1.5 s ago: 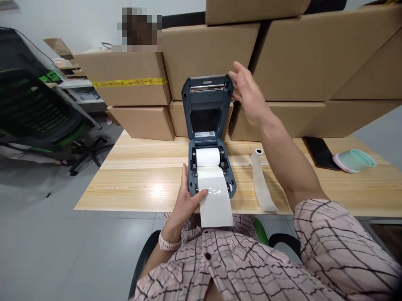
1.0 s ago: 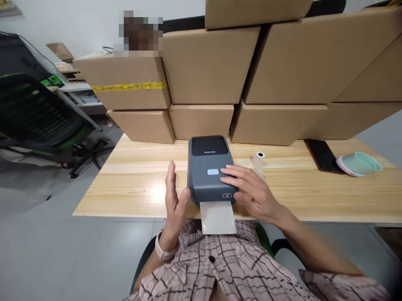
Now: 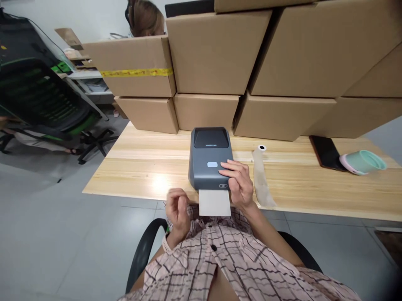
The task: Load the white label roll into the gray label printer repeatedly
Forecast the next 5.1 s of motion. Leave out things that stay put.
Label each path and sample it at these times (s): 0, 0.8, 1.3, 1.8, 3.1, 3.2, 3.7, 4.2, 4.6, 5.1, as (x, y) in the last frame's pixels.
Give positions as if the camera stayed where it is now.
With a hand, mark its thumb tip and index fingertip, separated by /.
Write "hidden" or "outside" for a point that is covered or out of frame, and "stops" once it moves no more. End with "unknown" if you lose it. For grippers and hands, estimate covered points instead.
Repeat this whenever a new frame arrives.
gray label printer: (211, 158) (210, 158) (212, 157) (212, 158) (210, 136) stops
large white label roll: (214, 202) (214, 202) (214, 202) (214, 202) (208, 152) (209, 150) (239, 136) (235, 135) stops
small white paper roll: (261, 150) (261, 150) (261, 150) (261, 150) (261, 150) (261, 150) (261, 150) (261, 150) (221, 154) (207, 160)
left hand: (185, 191)/(188, 191) (184, 187)/(188, 185) (190, 180)/(188, 163) unknown
right hand: (230, 177)/(218, 173) (210, 174)/(209, 168) (230, 189)/(234, 164) (233, 187)/(237, 165) (209, 160)/(194, 136) (215, 161)/(196, 133) (236, 141)/(234, 117) (257, 151)/(251, 138) (216, 159)/(208, 149) (207, 175)/(202, 167)

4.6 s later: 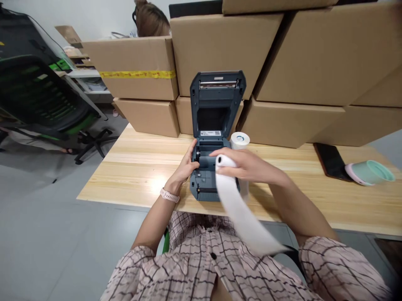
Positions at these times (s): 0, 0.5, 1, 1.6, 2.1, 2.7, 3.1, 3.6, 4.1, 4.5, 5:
gray label printer: (214, 145) (213, 146) (213, 145) (214, 146) (216, 155) (212, 169) (211, 166) (214, 168) (213, 167) (217, 164) (218, 152)
small white paper roll: (225, 163) (209, 168) (212, 167) (213, 166) (213, 166) (213, 166) (213, 166) (219, 217) stops
left hand: (201, 167)/(197, 139) (202, 166)/(198, 138) (205, 164)/(197, 139) (195, 149)/(193, 139) (181, 143)/(189, 142) (237, 156)/(233, 135) (218, 157)/(215, 143) (218, 214)/(214, 233) (196, 208)/(196, 221) (198, 195)/(192, 173) (205, 159)/(193, 140)
right hand: (221, 169)/(212, 157) (211, 185)/(204, 175) (208, 191)/(205, 183) (252, 151)/(255, 124) unknown

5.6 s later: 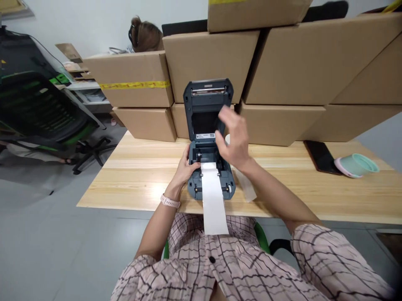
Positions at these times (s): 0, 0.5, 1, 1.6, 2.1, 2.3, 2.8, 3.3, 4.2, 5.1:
gray label printer: (209, 146) (209, 146) (209, 146) (208, 146) (209, 147) (209, 146) (210, 145) (209, 146) (210, 147) (210, 166)
large white label roll: (231, 142) (231, 142) (231, 142) (231, 142) (236, 143) (238, 134) (207, 158) (207, 158) (209, 159) (215, 213)
small white paper roll: (209, 167) (207, 167) (276, 153) (257, 162) stops
left hand: (202, 163)/(192, 142) (194, 165)/(191, 143) (195, 165)/(193, 145) (195, 166)/(192, 146) (195, 166)/(193, 147) (195, 165)/(193, 147) (195, 166)/(192, 144) (196, 165)/(194, 147) (212, 194)/(216, 188) (203, 179)/(182, 163)
right hand: (215, 132)/(214, 115) (208, 166)/(200, 163) (276, 161)/(271, 151) (264, 155)/(258, 140) (231, 141)/(227, 137) (227, 135)/(220, 134) (201, 168)/(198, 154) (212, 198)/(203, 185) (239, 86)/(224, 78) (226, 182)/(224, 162)

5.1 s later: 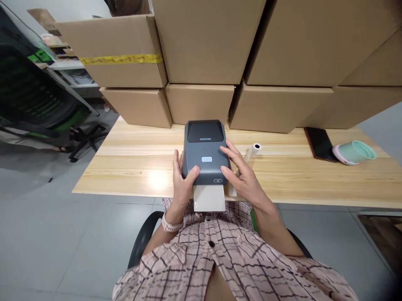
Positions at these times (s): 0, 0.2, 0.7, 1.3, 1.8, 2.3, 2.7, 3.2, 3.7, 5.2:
gray label printer: (205, 152) (206, 151) (205, 152) (204, 153) (205, 154) (205, 152) (207, 148) (205, 131) (206, 129) (204, 132)
large white label roll: (209, 198) (209, 198) (209, 198) (210, 198) (210, 201) (210, 192) (210, 192) (210, 192) (202, 142) (236, 126)
left hand: (197, 165)/(176, 149) (197, 166)/(180, 149) (196, 165)/(181, 150) (200, 188)/(184, 170) (207, 194)/(199, 206) (187, 183)/(180, 162) (179, 172)/(178, 147) (198, 148)/(187, 126) (192, 153)/(186, 126) (192, 152)/(187, 127)
right hand: (221, 168)/(219, 148) (221, 166)/(219, 147) (215, 170)/(207, 160) (206, 174)/(206, 162) (209, 183)/(214, 155) (219, 182)/(229, 154) (227, 174)/(233, 139) (212, 71)/(231, 30) (200, 147)/(188, 123) (261, 145)/(251, 137)

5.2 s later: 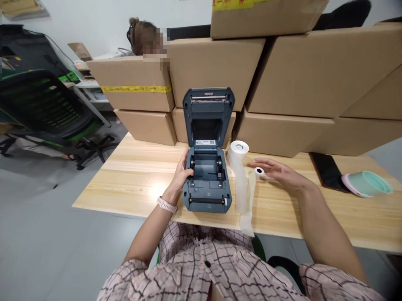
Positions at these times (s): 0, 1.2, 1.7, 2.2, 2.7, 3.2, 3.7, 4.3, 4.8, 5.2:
gray label printer: (207, 154) (212, 154) (212, 154) (211, 154) (212, 155) (214, 174) (213, 177) (212, 178) (211, 177) (213, 170)
small white paper roll: (258, 173) (208, 175) (208, 171) (209, 171) (215, 218) (215, 218) (215, 218) (216, 219) (210, 172) (210, 172)
left hand: (194, 173)/(190, 147) (200, 174)/(194, 148) (201, 173)/(195, 148) (204, 171)/(195, 148) (193, 160)/(196, 151) (179, 164)/(178, 152) (202, 183)/(189, 161) (205, 219)/(210, 223) (173, 189)/(175, 179) (187, 154)/(188, 149)
right hand: (264, 171)/(254, 161) (210, 186)/(202, 172) (218, 218)/(211, 209) (216, 214)/(210, 207) (254, 96)/(254, 80) (246, 177)/(226, 174) (229, 191)/(221, 191) (228, 194)/(216, 188) (211, 205)/(212, 186) (228, 192)/(227, 146)

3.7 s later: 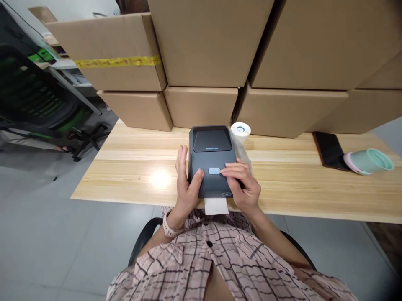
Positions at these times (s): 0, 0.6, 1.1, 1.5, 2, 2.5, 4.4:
gray label printer: (212, 162) (212, 164) (211, 164) (213, 156) (210, 140) (210, 136) (211, 141)
large white label roll: (241, 133) (241, 133) (241, 133) (241, 133) (241, 133) (241, 133) (226, 131)
small white paper roll: (216, 206) (217, 203) (209, 158) (209, 158) (209, 158) (209, 154) (257, 167)
left hand: (201, 169)/(186, 147) (206, 204)/(211, 208) (171, 178)/(172, 167) (184, 140)/(184, 134) (203, 157)/(192, 134) (197, 161)/(189, 131) (197, 161)/(191, 132)
right hand: (230, 176)/(222, 177) (229, 179)/(217, 174) (212, 191)/(212, 172) (230, 179)/(230, 126) (217, 78)/(220, 45) (209, 155)/(201, 154) (218, 139)/(213, 128)

